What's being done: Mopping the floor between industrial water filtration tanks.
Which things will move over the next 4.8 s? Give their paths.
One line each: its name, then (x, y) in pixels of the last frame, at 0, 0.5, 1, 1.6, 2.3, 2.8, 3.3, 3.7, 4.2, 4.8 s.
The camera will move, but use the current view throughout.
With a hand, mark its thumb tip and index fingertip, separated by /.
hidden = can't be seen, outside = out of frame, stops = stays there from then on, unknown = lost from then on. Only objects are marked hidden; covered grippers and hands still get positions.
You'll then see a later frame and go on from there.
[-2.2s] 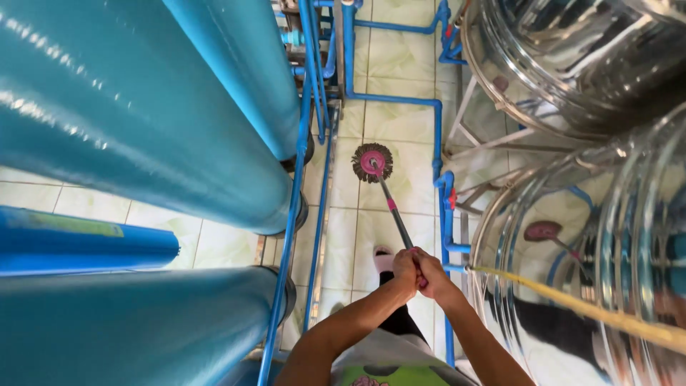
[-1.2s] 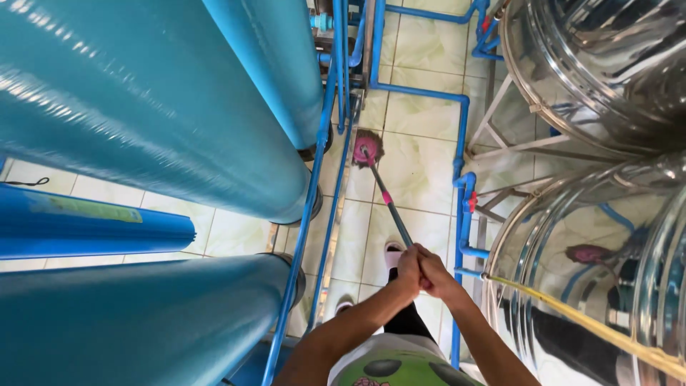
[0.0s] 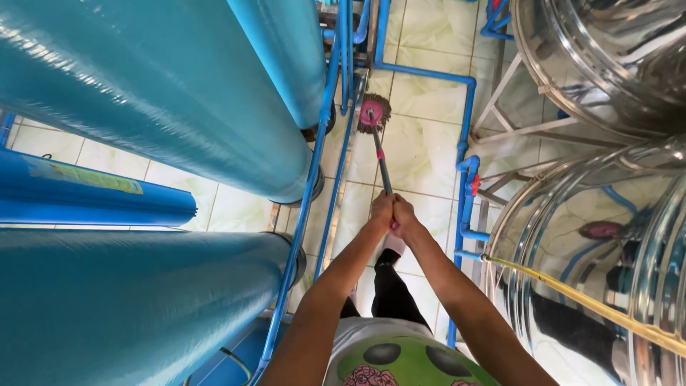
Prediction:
pink and grey spin mop: (381, 154) (385, 211) (382, 210) (373, 213) (372, 343) (372, 311) (381, 196) (387, 134) (397, 207) (429, 339)
left hand: (395, 198)/(397, 198) (413, 258)/(418, 268) (402, 259)/(399, 249) (380, 254)/(381, 258) (396, 384)/(398, 385) (386, 346)/(386, 350) (393, 239)/(390, 245) (395, 179)/(393, 184) (404, 262)/(400, 262) outside
right hand: (394, 202)/(388, 198) (412, 271)/(405, 264) (403, 264)/(394, 263) (381, 260)/(373, 257) outside (384, 370)/(377, 360) (390, 248)/(386, 245) (393, 183)/(387, 177) (403, 268)/(398, 260) outside

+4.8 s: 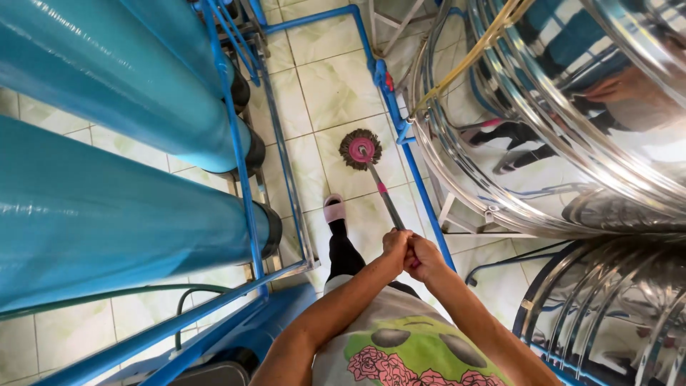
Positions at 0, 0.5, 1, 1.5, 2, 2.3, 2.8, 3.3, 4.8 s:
pink and grey spin mop: (382, 189) (366, 121) (349, 50) (363, 110) (408, 211) (402, 196) (414, 239) (448, 328) (433, 381)
left hand: (410, 229)/(408, 232) (389, 163)/(386, 170) (363, 94)/(361, 91) (377, 164)/(368, 155) (426, 276)/(405, 255) (411, 250)/(393, 229) (430, 306)/(409, 278) outside/(455, 372) outside
right hand: (407, 237)/(404, 233) (384, 166)/(381, 161) (359, 92)/(355, 87) (374, 163)/(369, 155) (422, 283)/(419, 271) (406, 253)/(402, 247) (426, 312)/(423, 314) outside outside

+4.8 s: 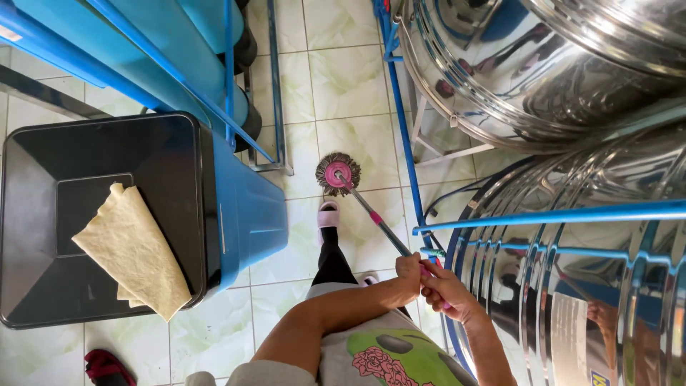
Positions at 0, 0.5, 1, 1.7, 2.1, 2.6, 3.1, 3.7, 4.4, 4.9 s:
pink and grey spin mop: (375, 217) (340, 144) (325, 71) outside outside outside outside outside outside outside
left hand: (416, 251)/(421, 259) (375, 179)/(378, 186) (354, 115)/(357, 120) (346, 1)/(345, 10) outside outside outside outside outside outside
right hand: (422, 275)/(416, 262) (375, 190)/(370, 179) (351, 103)/(348, 98) outside outside outside outside outside outside outside

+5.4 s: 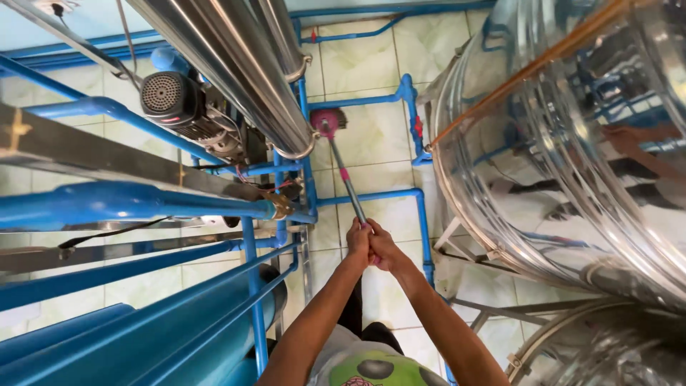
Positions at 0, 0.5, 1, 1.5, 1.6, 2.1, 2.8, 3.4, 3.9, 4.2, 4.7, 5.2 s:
pink and grey spin mop: (344, 174) (391, 165) (372, 180) (376, 204) (381, 189) (356, 92) (362, 73) (408, 64) (357, 90) (395, 80) (354, 93) (357, 62)
left hand: (368, 226)/(362, 217) (407, 226)/(395, 213) (396, 237)/(387, 230) (423, 257)/(414, 253) (431, 250)/(421, 243) (388, 130)/(392, 133) (386, 117)/(380, 117) (399, 118)/(402, 109) (386, 132)/(385, 134) (400, 130)/(400, 128) (374, 142)/(375, 140) (380, 105)/(380, 105)
right hand: (365, 231)/(366, 221) (405, 232)/(403, 221) (387, 242)/(389, 233) (419, 274)/(415, 256) (426, 263)/(422, 246) (387, 131)/(383, 132) (389, 126)/(383, 124) (401, 110)/(397, 110) (392, 144)/(385, 141) (406, 133)/(404, 130) (378, 142)/(377, 140) (385, 113)/(380, 110)

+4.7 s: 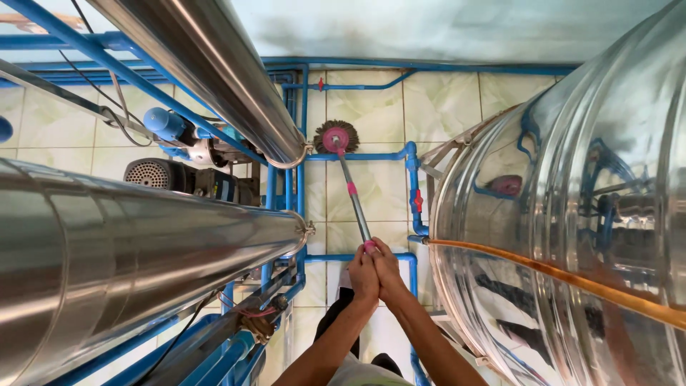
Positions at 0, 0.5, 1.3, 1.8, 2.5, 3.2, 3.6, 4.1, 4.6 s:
pink and grey spin mop: (352, 189) (358, 148) (418, 144) (427, 135) (450, 128) (386, 140) (398, 152) (397, 165) (380, 219)
left hand: (367, 251)/(369, 243) (378, 201)/(378, 196) (388, 181)/(390, 180) (413, 156)/(410, 161) (429, 147)/(430, 145) (372, 181)/(372, 183) (390, 191)/(391, 190) (389, 212)/(390, 219) (397, 274)/(394, 271)
right hand: (371, 245)/(371, 237) (383, 202)/(378, 197) (394, 182)/(384, 185) (414, 167)/(410, 162) (428, 150)/(421, 146) (373, 186)/(367, 187) (390, 196)/(384, 192) (393, 218)/(389, 220) (392, 310)/(395, 297)

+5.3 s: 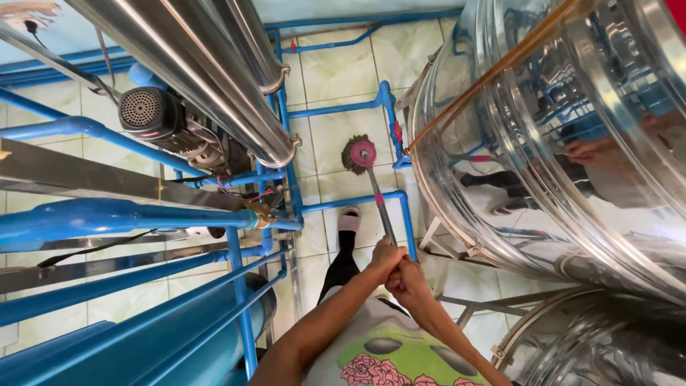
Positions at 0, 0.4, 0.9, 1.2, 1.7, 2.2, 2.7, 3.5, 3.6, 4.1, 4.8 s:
pink and grey spin mop: (378, 198) (384, 169) (382, 166) (346, 172) (354, 199) (423, 247) (440, 240) (444, 273) (447, 293) (475, 334) (448, 316)
left hand: (404, 246)/(396, 247) (398, 223)/(389, 218) (387, 211)/(382, 207) (362, 216)/(358, 209) (388, 245)/(371, 234) (425, 305)/(414, 287) (399, 262)/(414, 248) (501, 249)/(494, 247) (534, 281)/(520, 276) outside (395, 306)/(412, 298)
right hand: (397, 258)/(400, 259) (387, 219)/(387, 224) (375, 217)/(373, 213) (356, 223)/(350, 220) (383, 258)/(380, 250) (418, 310)/(421, 303) (405, 304)/(420, 283) (423, 290)/(416, 275) (421, 293)/(401, 279) (460, 308)/(452, 304) (405, 304)/(398, 300)

